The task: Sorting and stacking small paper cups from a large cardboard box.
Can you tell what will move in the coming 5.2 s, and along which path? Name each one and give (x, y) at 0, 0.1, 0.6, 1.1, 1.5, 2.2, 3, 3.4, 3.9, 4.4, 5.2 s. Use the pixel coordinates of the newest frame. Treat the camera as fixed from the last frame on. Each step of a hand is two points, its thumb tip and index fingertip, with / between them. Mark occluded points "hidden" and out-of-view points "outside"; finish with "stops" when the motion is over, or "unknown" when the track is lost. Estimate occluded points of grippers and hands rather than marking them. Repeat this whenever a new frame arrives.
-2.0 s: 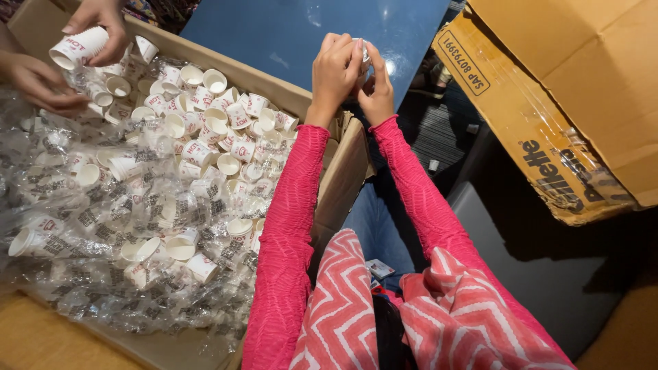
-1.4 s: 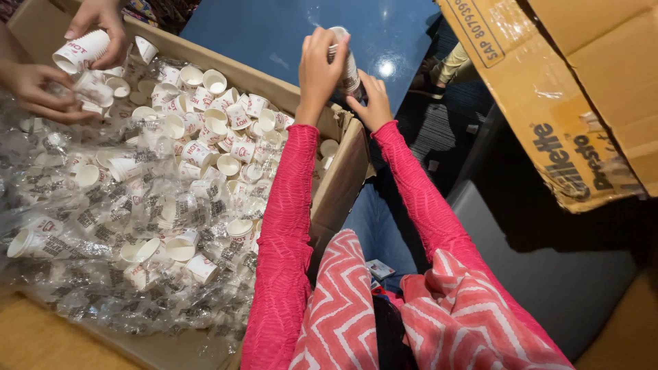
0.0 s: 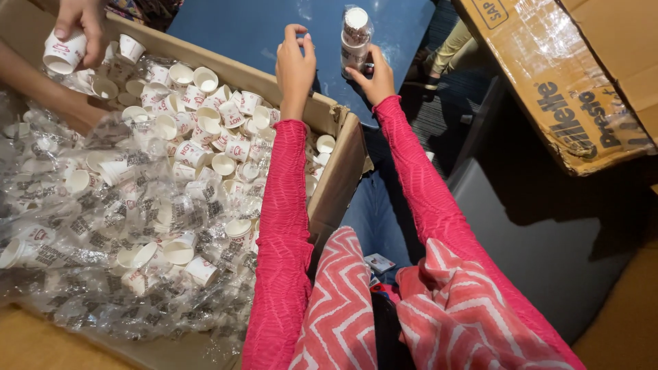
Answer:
left hand: (308, 36)/(304, 32) (312, 39)/(308, 33) (276, 125)/(270, 108) (259, 142)/(256, 134) (284, 147)/(272, 139) (290, 142)/(282, 139) (283, 124)/(286, 128) (299, 132)/(304, 125) (280, 161)/(271, 131) (282, 147)/(272, 123) (284, 125)/(292, 132)
right hand: (347, 70)/(362, 47) (348, 70)/(362, 47) (367, 77)/(367, 57) (367, 77)/(362, 71) (295, 136)/(287, 131) (296, 133)/(295, 98) (292, 146)/(301, 118) (296, 150)/(296, 115) (287, 131)/(300, 103) (291, 138)/(298, 106) (293, 144)/(288, 104)

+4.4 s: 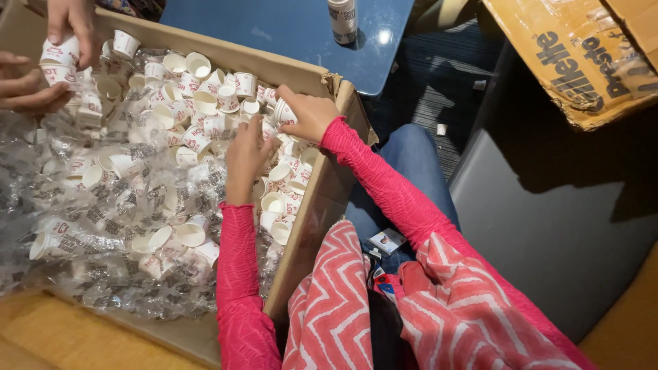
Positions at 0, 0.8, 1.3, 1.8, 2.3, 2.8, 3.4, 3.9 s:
left hand: (274, 140)/(262, 116) (272, 117)/(282, 124) (241, 113)/(236, 100) (267, 118)/(271, 120) (260, 140)/(257, 146) (214, 107)/(201, 92) (228, 112)/(230, 106) (255, 154)/(254, 148)
right hand: (280, 130)/(284, 96) (282, 136)/(274, 95) (274, 125)/(281, 93) (275, 136)/(273, 95) (274, 134)/(274, 95) (285, 132)/(277, 95) (276, 131)/(271, 92) (274, 128)/(273, 90)

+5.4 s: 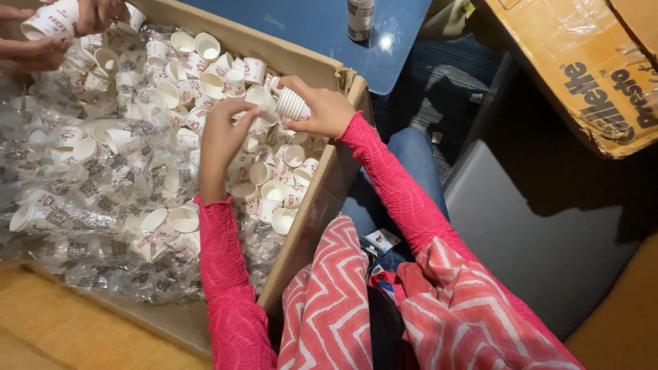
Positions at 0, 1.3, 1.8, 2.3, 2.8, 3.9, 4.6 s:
left hand: (260, 114)/(257, 112) (273, 112)/(269, 100) (236, 91)/(234, 90) (259, 105)/(258, 108) (227, 108)/(227, 107) (246, 102)/(254, 91) (276, 141)/(273, 134)
right hand: (285, 127)/(281, 81) (285, 127)/(282, 79) (285, 125)/(282, 77) (287, 126)/(279, 73) (287, 127)/(279, 73) (287, 146)/(267, 82) (285, 130)/(274, 79)

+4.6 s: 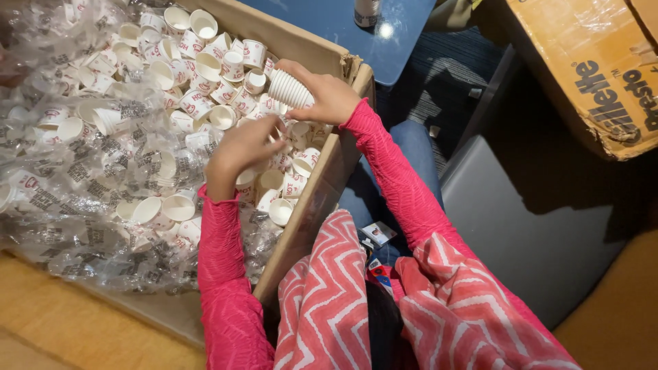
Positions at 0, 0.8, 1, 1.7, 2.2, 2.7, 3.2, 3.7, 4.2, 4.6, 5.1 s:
stack of white paper cups: (292, 90) (288, 105) (289, 104) (293, 91) (290, 95) (289, 93) (287, 96) (287, 110) (288, 115) (288, 93) (287, 92)
small white paper cup: hidden hidden hidden hidden hidden hidden (212, 95) (239, 109) hidden hidden hidden
left hand: (276, 130)/(273, 123) (252, 93)/(253, 90) (260, 96)/(262, 90) (195, 87)/(191, 84) (253, 102)/(252, 100) (242, 127)/(251, 120) (195, 99)/(208, 73) (225, 111)/(236, 93) (256, 117)/(254, 100) (264, 91)/(264, 78) (312, 138)/(299, 130)
right hand: (287, 119)/(277, 65) (290, 135)/(267, 77) (291, 134)/(268, 79) (289, 124)/(277, 59) (291, 131)/(274, 72) (286, 125)/(274, 66) (287, 126)/(275, 71) (292, 138)/(273, 90) (297, 140)/(287, 102) (292, 128)/(289, 89) (286, 121)/(294, 85)

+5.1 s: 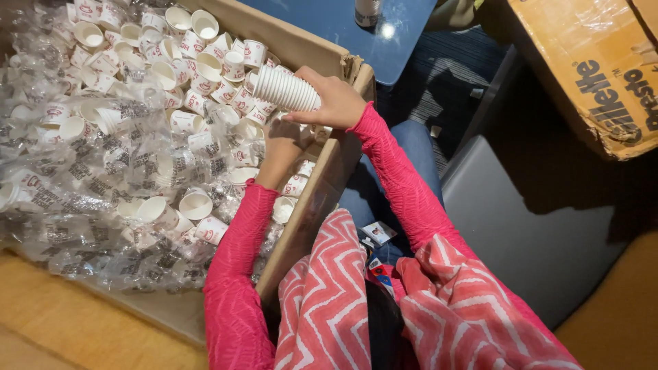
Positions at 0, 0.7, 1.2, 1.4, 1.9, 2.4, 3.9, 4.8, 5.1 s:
small white paper cup: hidden (248, 95) (249, 73) hidden hidden hidden hidden hidden hidden
left hand: (313, 136)/(301, 129) (253, 95)/(251, 70) (241, 74)/(247, 74) (233, 78)/(249, 70) (310, 127)/(312, 123) (198, 73)/(209, 72) (313, 130)/(301, 117) (217, 76)/(209, 56) (222, 76)/(214, 54)

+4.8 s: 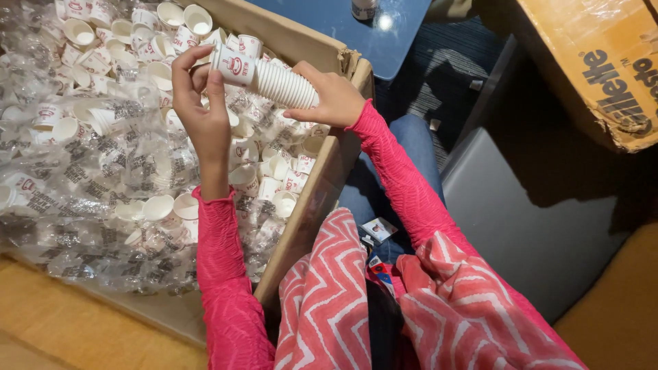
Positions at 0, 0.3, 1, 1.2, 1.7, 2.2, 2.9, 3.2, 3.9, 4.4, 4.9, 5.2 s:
stack of white paper cups: (284, 85) (278, 85) (292, 70) (311, 67) (399, 29) (388, 21) (364, 28) stops
clear printed plastic sleeve: hidden hidden hidden hidden hidden hidden hidden (200, 103) (233, 20) outside (459, 22) (387, 15)
left hand: (216, 71)/(207, 51) (221, 71)/(213, 48) (255, 83)/(245, 62) (275, 92)/(274, 76) (321, 112)/(313, 80) (356, 151)/(364, 116) (211, 132)/(209, 98) (207, 103)/(194, 84) outside outside outside outside/(334, 12)
right hand: (287, 115)/(293, 76) (287, 117)/(290, 78) (307, 86)/(313, 43) (307, 81)/(315, 42) (358, 48)/(369, 24) (362, 36)/(395, 10) (373, 66)/(395, 32) (370, 74)/(373, 55) (322, 77)/(316, 62) (404, 5)/outside outside outside/(386, 3)

